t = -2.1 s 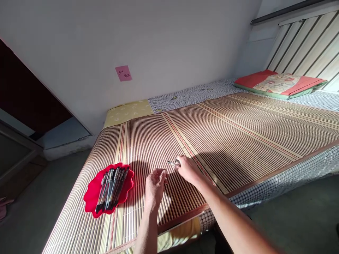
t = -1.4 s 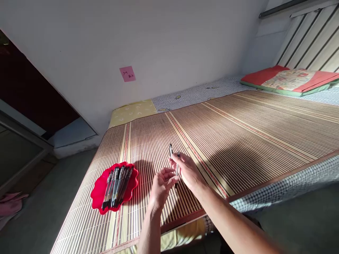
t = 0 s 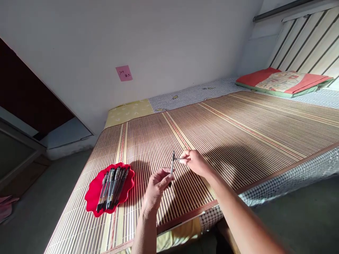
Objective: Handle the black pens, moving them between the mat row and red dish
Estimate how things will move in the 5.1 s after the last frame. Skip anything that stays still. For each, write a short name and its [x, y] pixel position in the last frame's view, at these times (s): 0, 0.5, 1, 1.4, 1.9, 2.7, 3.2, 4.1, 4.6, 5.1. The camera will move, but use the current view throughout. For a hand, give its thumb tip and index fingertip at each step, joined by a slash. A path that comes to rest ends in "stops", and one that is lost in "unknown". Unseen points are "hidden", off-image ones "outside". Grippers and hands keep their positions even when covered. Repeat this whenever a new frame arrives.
black gel pen: [172, 169] [173, 169] [176, 169] [175, 169] [172, 172] [171, 168] [173, 169] [105, 187] [105, 187] [106, 184]
clear and black pen cap: [181, 159] [182, 153] [184, 147] [178, 156] [176, 157] [175, 156] [176, 158] hidden hidden hidden
left hand: [173, 174]/[172, 174] [175, 175]/[174, 176] [178, 178]/[176, 177] [177, 176]/[175, 176] [173, 177]/[171, 177] [174, 176]/[169, 174] [175, 178]/[173, 179] [110, 193]/[109, 197] [111, 188]/[109, 193] [117, 190]/[115, 194]
right hand: [178, 161]/[182, 163] [178, 155]/[181, 154] [184, 148]/[181, 142] [179, 153]/[173, 150] [176, 155]/[170, 152] [178, 152]/[171, 148] [177, 153]/[173, 152] [171, 166]/[170, 165] stops

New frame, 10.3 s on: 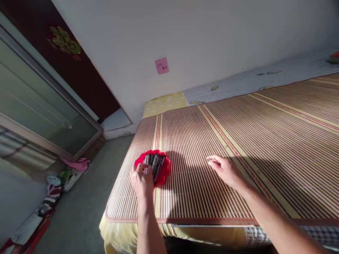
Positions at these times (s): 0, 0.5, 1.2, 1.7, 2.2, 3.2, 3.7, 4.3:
left hand: [147, 166]/[148, 168] [149, 166]/[148, 169] [156, 168]/[153, 170] [155, 169]/[154, 172] [145, 168]/[145, 170] [158, 170]/[143, 158] [159, 170]/[144, 159] [156, 166]/[141, 158]

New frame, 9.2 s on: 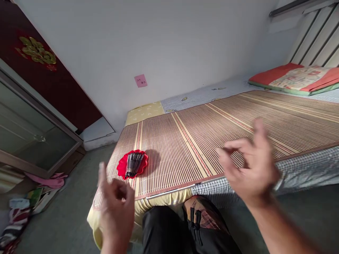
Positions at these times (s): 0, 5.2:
left hand: [133, 181]/[111, 164] [129, 174]/[131, 175]
right hand: [211, 148]/[236, 123] [208, 207]/[206, 210]

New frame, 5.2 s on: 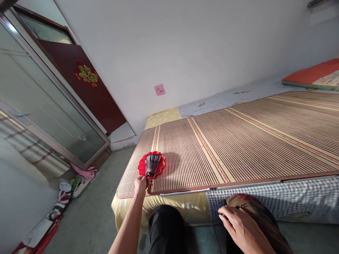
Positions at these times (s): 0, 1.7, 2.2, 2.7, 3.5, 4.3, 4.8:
black gel pen: hidden [151, 159] [180, 157] [178, 158] stops
clear and black pen cap: hidden [151, 150] [180, 146] [177, 150] [177, 142] [169, 152] [169, 152]
left hand: [147, 171]/[148, 173] [154, 155]/[153, 160] [179, 152]/[181, 156] [178, 155]/[181, 159] [179, 159]/[184, 163] [177, 157]/[179, 161] [183, 159]/[182, 162]

